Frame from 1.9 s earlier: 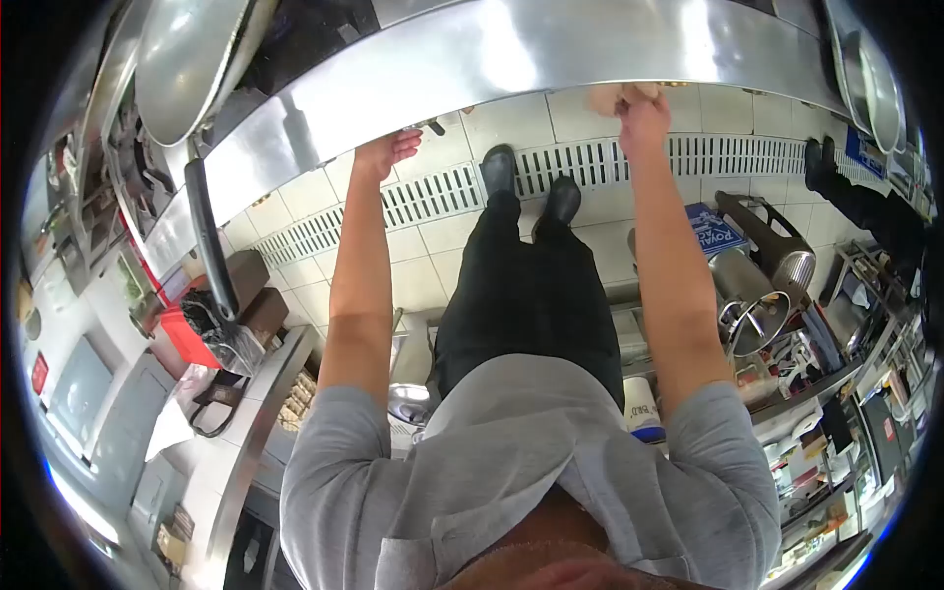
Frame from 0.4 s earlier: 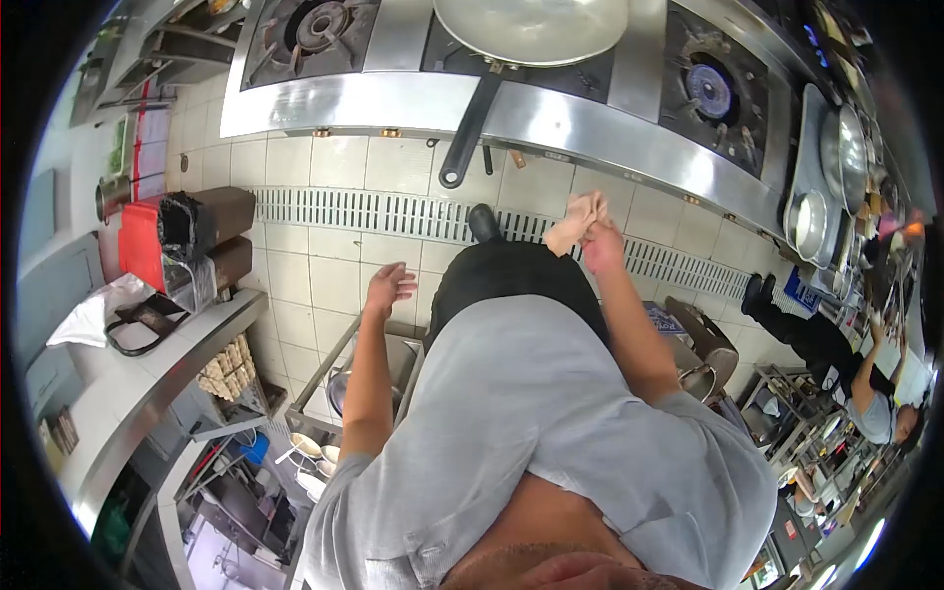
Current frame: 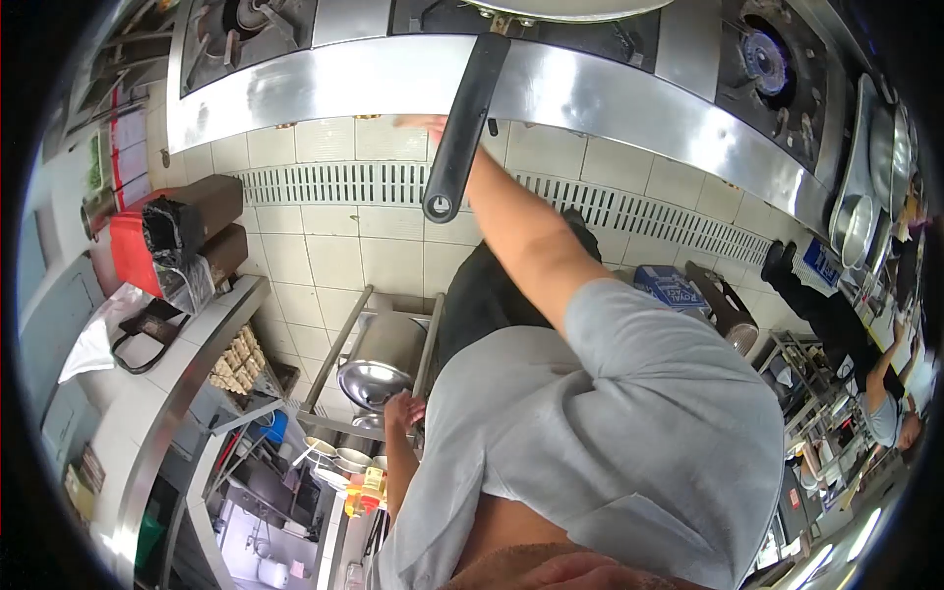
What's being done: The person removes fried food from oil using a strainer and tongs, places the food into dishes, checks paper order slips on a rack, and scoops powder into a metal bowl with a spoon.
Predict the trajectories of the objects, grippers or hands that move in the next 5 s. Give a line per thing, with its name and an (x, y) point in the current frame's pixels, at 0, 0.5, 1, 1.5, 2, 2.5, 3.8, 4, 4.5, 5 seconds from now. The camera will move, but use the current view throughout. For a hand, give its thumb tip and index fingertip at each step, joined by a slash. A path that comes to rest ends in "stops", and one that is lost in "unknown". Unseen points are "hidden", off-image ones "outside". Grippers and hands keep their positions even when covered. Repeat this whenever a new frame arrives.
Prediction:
pink cloth: (417, 122) (673, 170) (770, 169) (775, 254) (819, 192) stops
left hand: (405, 385)/(413, 390) (397, 361)/(404, 363) (386, 271)/(388, 268) (467, 312)/(460, 297) (537, 290)/(531, 280) (482, 271)/(478, 266) (468, 232)/(471, 237) (496, 240)/(499, 238) (545, 267)/(541, 258) (543, 258)/(536, 246)
right hand: (454, 110)/(456, 109) (676, 172)/(675, 164) (767, 215)/(772, 208) (781, 268)/(782, 263) (825, 227)/(834, 216) (677, 321)/(670, 316) unknown

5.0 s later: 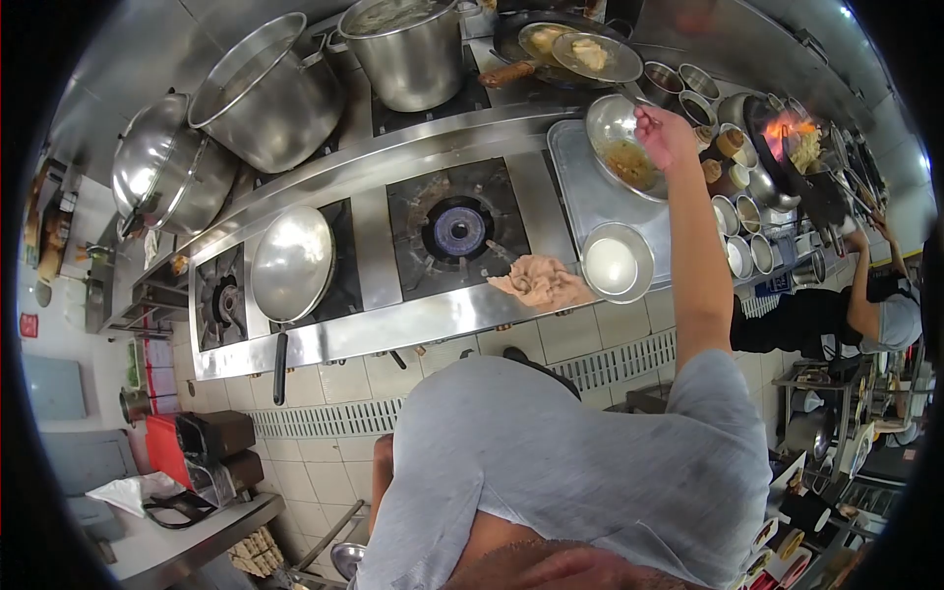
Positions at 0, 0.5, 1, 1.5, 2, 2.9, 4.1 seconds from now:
right hand: (645, 106)/(642, 107) (646, 121)/(643, 122) (649, 85)/(648, 88) (659, 90)/(661, 91) (651, 79)/(650, 77) (656, 71)/(647, 70) (614, 87)/(609, 89)

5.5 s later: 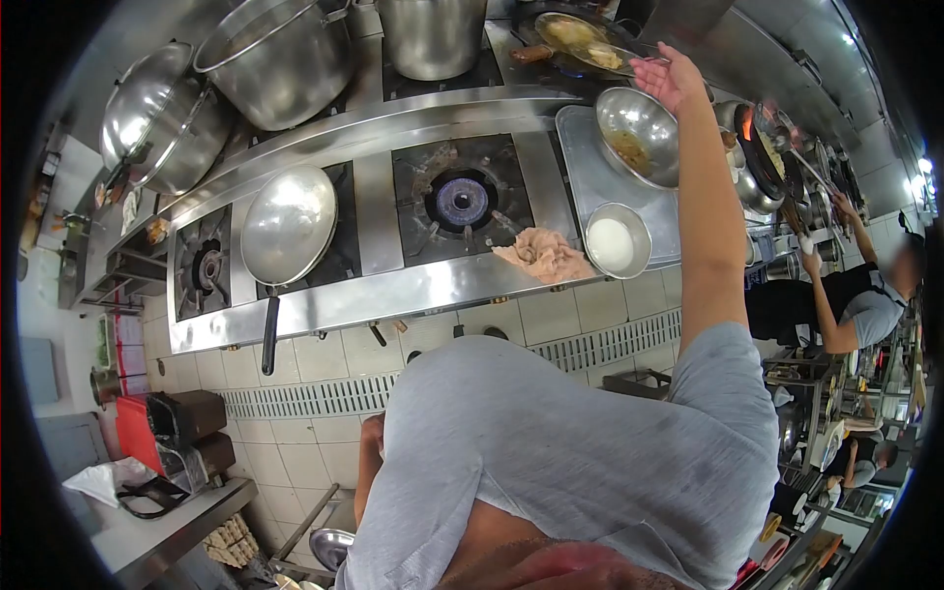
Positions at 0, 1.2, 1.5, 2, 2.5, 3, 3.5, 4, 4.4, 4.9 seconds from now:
left hand: (382, 416)/(386, 414) (381, 416)/(384, 414) (380, 415)/(383, 413) (381, 414)/(383, 413) (381, 415)/(383, 413) (380, 413)/(383, 411) (383, 413)/(385, 411) (386, 411)/(386, 410) (380, 397)/(379, 396) (367, 367)/(366, 369)
right hand: (657, 44)/(646, 59) (652, 49)/(633, 65) (652, 54)/(637, 70) (646, 62)/(634, 83) (628, 67)/(622, 79) (637, 70)/(646, 71) (635, 70)/(643, 75) (660, 102)/(636, 112) (554, 310)/(548, 322) (511, 414)/(514, 425)

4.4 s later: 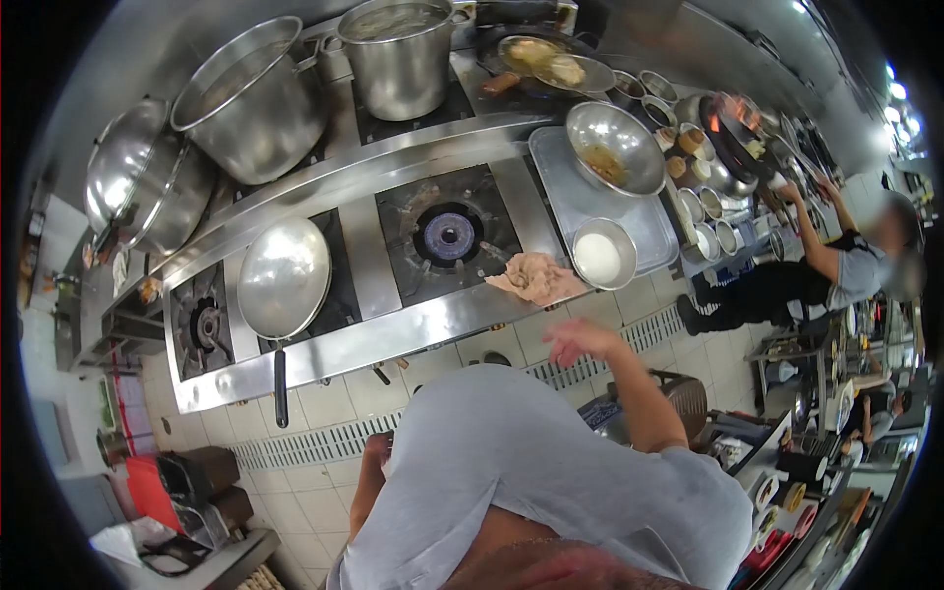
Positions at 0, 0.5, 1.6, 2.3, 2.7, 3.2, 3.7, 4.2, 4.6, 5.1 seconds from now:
left hand: (393, 435)/(392, 434) (377, 407)/(376, 409) (458, 450)/(450, 448) (438, 492)/(430, 491) (461, 492)/(451, 493) (466, 483)/(458, 484) (457, 490)/(448, 491) stops
right hand: (553, 330)/(549, 342) (525, 434)/(529, 444) (631, 557)/(643, 557) (624, 553)/(636, 553) stops

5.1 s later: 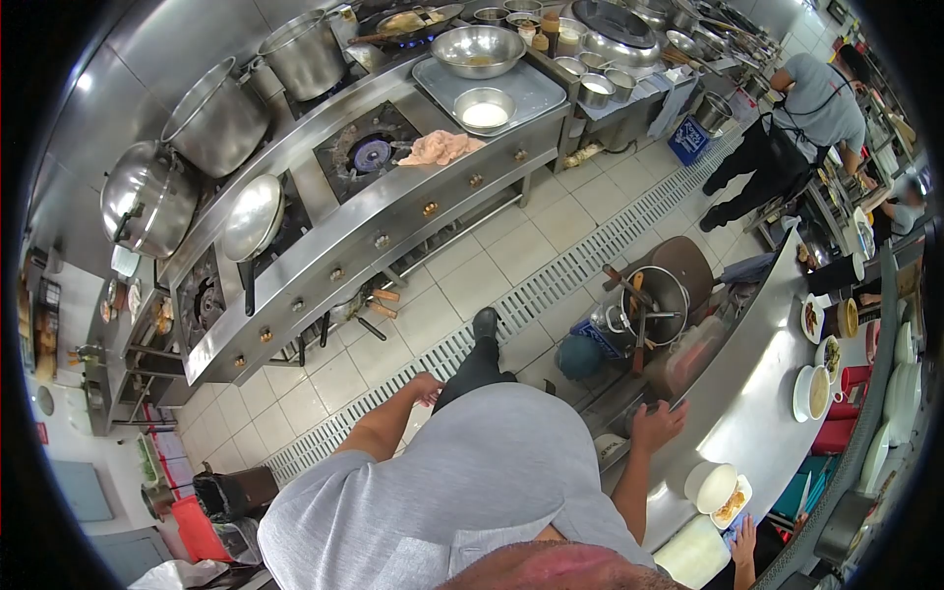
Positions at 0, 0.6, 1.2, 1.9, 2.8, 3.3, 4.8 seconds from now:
left hand: (448, 386)/(441, 395) (447, 385)/(441, 393) (447, 386)/(442, 392) (449, 386)/(443, 393) (448, 386)/(440, 394) (448, 387)/(441, 394) (430, 321)/(433, 325)

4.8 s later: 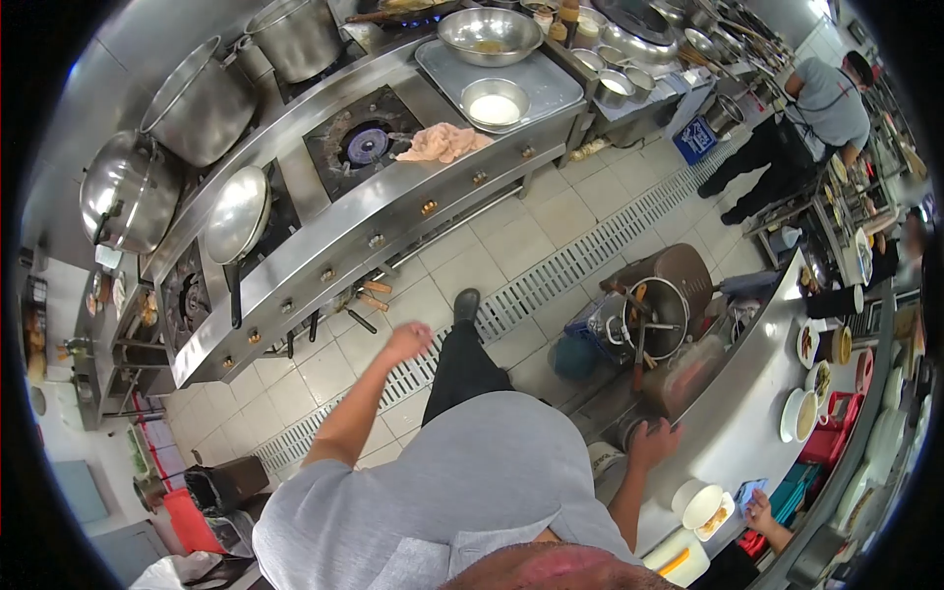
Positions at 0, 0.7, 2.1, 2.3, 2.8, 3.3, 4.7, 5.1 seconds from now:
left hand: (428, 334)/(431, 337) (356, 24)/(341, 12) outside/(424, 4) outside outside outside outside outside
right hand: (647, 425)/(665, 420) (547, 223)/(557, 215) (580, 228)/(585, 230) (581, 229)/(585, 231) (591, 236)/(592, 240) (557, 211)/(554, 211) (537, 165)/(534, 173) (575, 240)/(575, 249)

